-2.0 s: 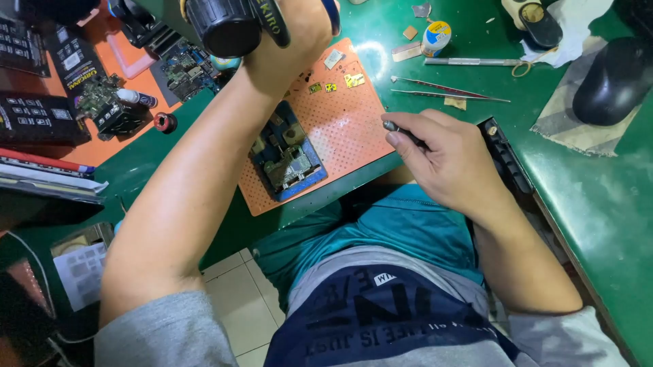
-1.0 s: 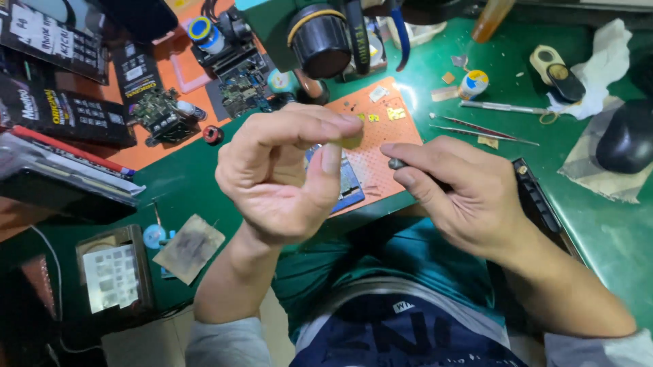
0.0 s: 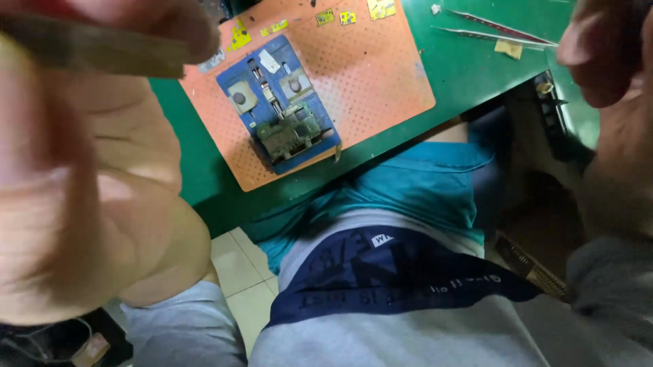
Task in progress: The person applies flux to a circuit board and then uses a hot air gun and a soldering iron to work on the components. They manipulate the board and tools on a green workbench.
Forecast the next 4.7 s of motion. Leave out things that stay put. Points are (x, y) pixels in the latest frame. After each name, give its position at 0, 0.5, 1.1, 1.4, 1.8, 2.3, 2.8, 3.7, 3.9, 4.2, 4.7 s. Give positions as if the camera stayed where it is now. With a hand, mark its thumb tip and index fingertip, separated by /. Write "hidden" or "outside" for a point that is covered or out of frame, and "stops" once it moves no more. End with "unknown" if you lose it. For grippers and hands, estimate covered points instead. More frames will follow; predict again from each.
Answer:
grey craft knife handle: hidden hidden (414, 104) (408, 106) outside (363, 13) (399, 83) (404, 78) (404, 82) (406, 85) (409, 90)
thin brass-coloured blade: (107, 53) (170, 51) (316, 35) (289, 26) hidden hidden hidden (362, 91) (368, 97) (376, 105) (380, 107)
left hand: (301, 90)/(297, 81) (186, 77)/(184, 72) (206, 60)/(204, 55) (134, 28)/(125, 10) unknown

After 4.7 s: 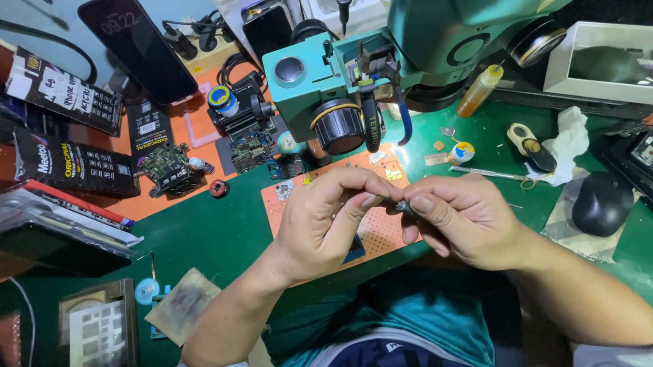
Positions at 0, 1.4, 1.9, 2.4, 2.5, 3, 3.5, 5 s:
thin brass-coloured blade: (390, 204) (387, 205) hidden hidden hidden hidden (393, 209) (376, 188)
left hand: (368, 194)/(384, 190) (371, 197)/(388, 195) (373, 201)/(387, 201) (371, 203)/(388, 201) (371, 204)/(388, 202) (375, 205)/(389, 204) (382, 203)/(392, 198) (381, 198)/(381, 172)
right hand: (418, 198)/(392, 207) (415, 218)/(412, 225) (415, 221)/(418, 237) (414, 222)/(418, 236) (415, 221)/(419, 237) (415, 221)/(414, 236) (417, 214)/(409, 229) (409, 228)/(400, 194)

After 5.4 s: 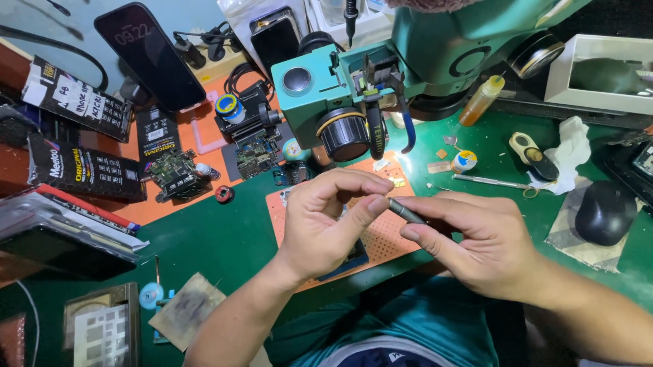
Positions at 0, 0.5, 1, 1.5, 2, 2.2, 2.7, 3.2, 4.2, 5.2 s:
grey craft knife handle: (416, 218) (413, 217) (410, 229) (408, 217) (421, 214) (418, 214) (404, 205) (400, 185) (412, 177) (394, 179)
thin brass-coloured blade: (373, 200) (365, 206) (362, 218) (361, 205) (346, 200) (340, 197) (312, 192) (307, 182) (321, 186) (301, 189)
left hand: (385, 205)/(383, 186) (391, 217)/(385, 200) (389, 229)/(387, 213) (384, 216)/(379, 201) (375, 204)/(354, 208) (372, 200)/(349, 214) (352, 192)/(338, 198) (345, 189)/(333, 177) (356, 192)/(344, 177) (340, 197)/(326, 180)
right hand: (409, 233)/(402, 201) (410, 236)/(412, 208) (416, 238)/(397, 228) (415, 229)/(400, 208) (444, 216)/(415, 209) (443, 212)/(412, 212) (464, 191)/(430, 190) (482, 181)/(455, 169) (453, 187)/(448, 163) (461, 184)/(456, 161)

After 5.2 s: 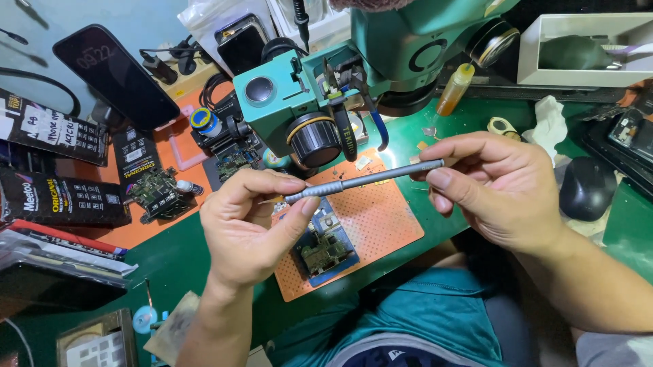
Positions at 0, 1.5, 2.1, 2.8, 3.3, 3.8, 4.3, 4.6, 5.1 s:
grey craft knife handle: (365, 180) (378, 197) (384, 191) (386, 206) (372, 226) (372, 208) (386, 192) (380, 199) (376, 207)
thin brass-coloured blade: (272, 201) (322, 191) hidden hidden (320, 217) (321, 192) (337, 173) (334, 181) (331, 196)
left hand: (313, 205)/(296, 190) (280, 183)/(325, 185) (318, 186)/(324, 184) (347, 208)/(344, 190) (340, 224)/(361, 220) (337, 205)/(345, 191) (322, 189)/(327, 174) (344, 192)/(340, 172) (351, 209)/(375, 191)
right hand: (433, 179)/(426, 155) (408, 205)/(400, 187) (416, 200)/(410, 182) (405, 221)/(398, 199) (382, 238)/(382, 219) (383, 222)/(374, 212) (387, 200)/(382, 189) (381, 205)/(377, 195) (384, 222)/(383, 196)

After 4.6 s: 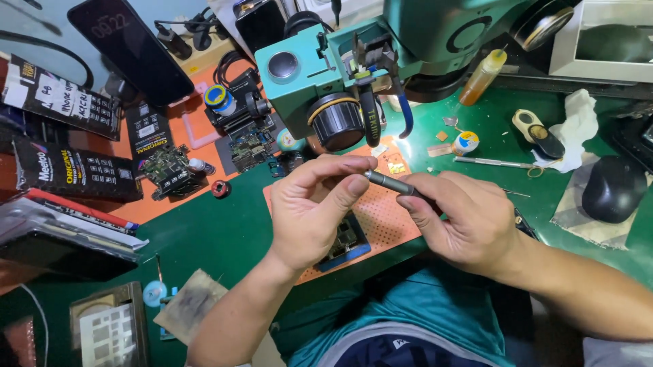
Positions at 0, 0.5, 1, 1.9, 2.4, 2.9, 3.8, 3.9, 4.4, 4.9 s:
grey craft knife handle: (405, 189) (400, 197) (389, 213) (428, 203) outside (397, 344) (450, 233) (440, 230) (446, 226) (441, 221)
thin brass-coloured blade: (359, 168) (354, 183) (347, 195) (356, 252) (362, 288) (343, 303) (449, 176) (439, 175) (444, 173) (437, 170)
left hand: (368, 180)/(365, 159) (378, 197)/(401, 180) (369, 206)/(397, 199) (258, 330)/(274, 275) outside (266, 282)/(270, 275) (265, 274)/(267, 266) (264, 272)/(265, 263) (205, 174)/(177, 159) unknown
right hand: (406, 195)/(402, 184) (407, 213)/(407, 186) (403, 224)/(403, 231) (441, 232)/(423, 190) outside/(398, 346) (373, 342)/(347, 320) (432, 222)/(425, 201) (425, 220)/(418, 198) stops

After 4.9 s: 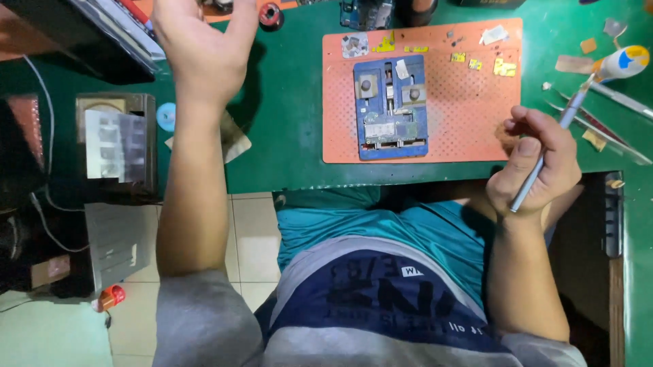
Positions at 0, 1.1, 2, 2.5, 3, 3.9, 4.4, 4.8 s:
grey craft knife handle: (546, 150) (536, 143) stops
thin brass-coloured blade: (591, 79) (569, 79) (566, 85) (566, 84) (569, 83) stops
small flux bottle with white cap: hidden (378, 92) (383, 89) (389, 93) (388, 114) (400, 148) (400, 149) (403, 143)
right hand: (529, 141)/(530, 113) (521, 139)/(518, 113) (517, 139)/(520, 116) (517, 140)/(520, 116) (518, 142)/(518, 118) stops

